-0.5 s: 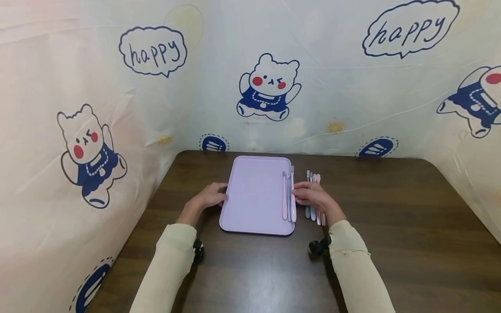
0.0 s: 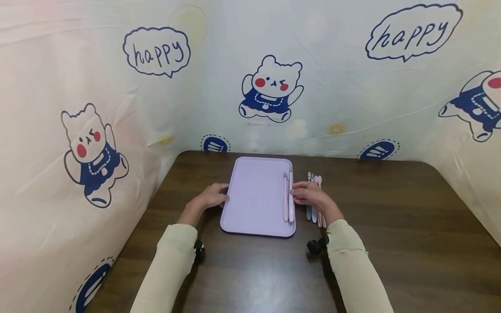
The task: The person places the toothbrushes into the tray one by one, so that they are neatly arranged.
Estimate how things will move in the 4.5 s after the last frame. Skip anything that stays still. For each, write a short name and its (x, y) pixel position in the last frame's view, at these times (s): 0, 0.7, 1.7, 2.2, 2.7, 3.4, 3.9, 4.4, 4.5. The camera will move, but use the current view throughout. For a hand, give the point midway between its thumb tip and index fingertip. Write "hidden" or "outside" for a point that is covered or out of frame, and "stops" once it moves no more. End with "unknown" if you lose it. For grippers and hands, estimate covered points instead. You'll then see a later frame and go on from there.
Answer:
pink toothbrush with gray bristles: (291, 195) (285, 195) (281, 196) stops
right hand: (284, 190) (278, 189) (275, 190) (280, 189) (299, 186) (311, 185) (316, 187) stops

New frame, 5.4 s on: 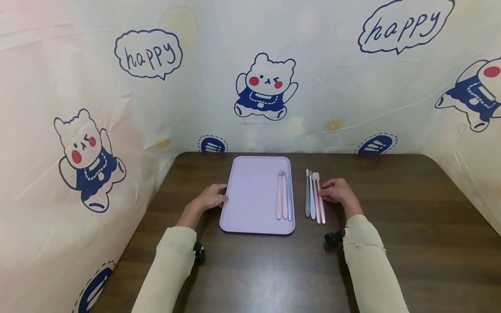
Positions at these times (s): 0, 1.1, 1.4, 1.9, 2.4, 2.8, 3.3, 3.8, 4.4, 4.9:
slim all-pink toothbrush: (320, 197) (320, 198) (321, 198) (322, 197) (320, 197) (320, 195) (320, 192) (319, 191) (316, 191) (313, 190)
right hand: (314, 190) (313, 191) (314, 191) (314, 190) (313, 189) (314, 187) (313, 184) (312, 183) (309, 183) (306, 183)

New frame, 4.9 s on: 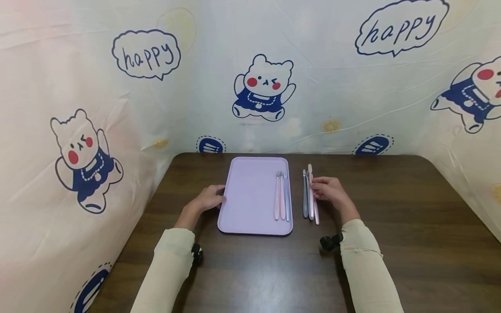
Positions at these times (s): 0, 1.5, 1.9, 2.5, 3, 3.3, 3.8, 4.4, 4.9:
slim all-pink toothbrush: (311, 190) (305, 191) (303, 191) (300, 191) (298, 191) (297, 191) (294, 191) (291, 192) (290, 193)
right hand: (304, 183) (299, 183) (296, 184) (294, 184) (291, 184) (291, 185) (286, 185) stops

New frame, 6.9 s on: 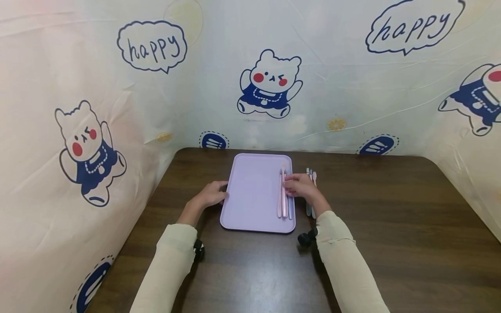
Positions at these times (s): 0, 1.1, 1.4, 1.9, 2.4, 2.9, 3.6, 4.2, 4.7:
slim all-pink toothbrush: (283, 191) (277, 192) (275, 192) (273, 195) (265, 193) stops
right hand: (276, 182) (269, 182) (268, 182) (270, 183) (277, 180) (292, 179) (305, 178) (311, 181) (312, 187)

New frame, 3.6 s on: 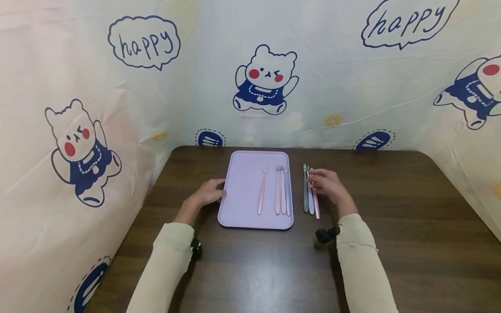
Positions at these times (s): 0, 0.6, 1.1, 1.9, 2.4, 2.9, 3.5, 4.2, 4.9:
right hand: (302, 175) (308, 178) (309, 183) (309, 188) (308, 189) (307, 190) (308, 190) (307, 188) (305, 183)

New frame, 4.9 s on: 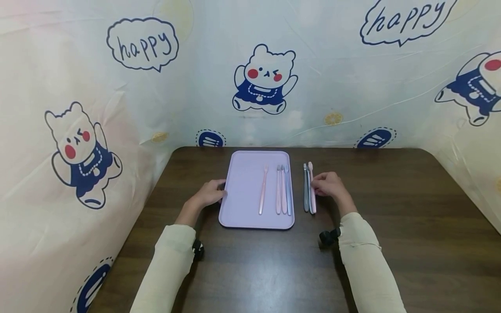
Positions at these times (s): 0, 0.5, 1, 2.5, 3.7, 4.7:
slim all-pink toothbrush: (312, 188) (308, 184) (306, 183) (300, 185) (295, 187) (291, 187)
right hand: (305, 182) (301, 179) (298, 177) (292, 179) (287, 182) (284, 182)

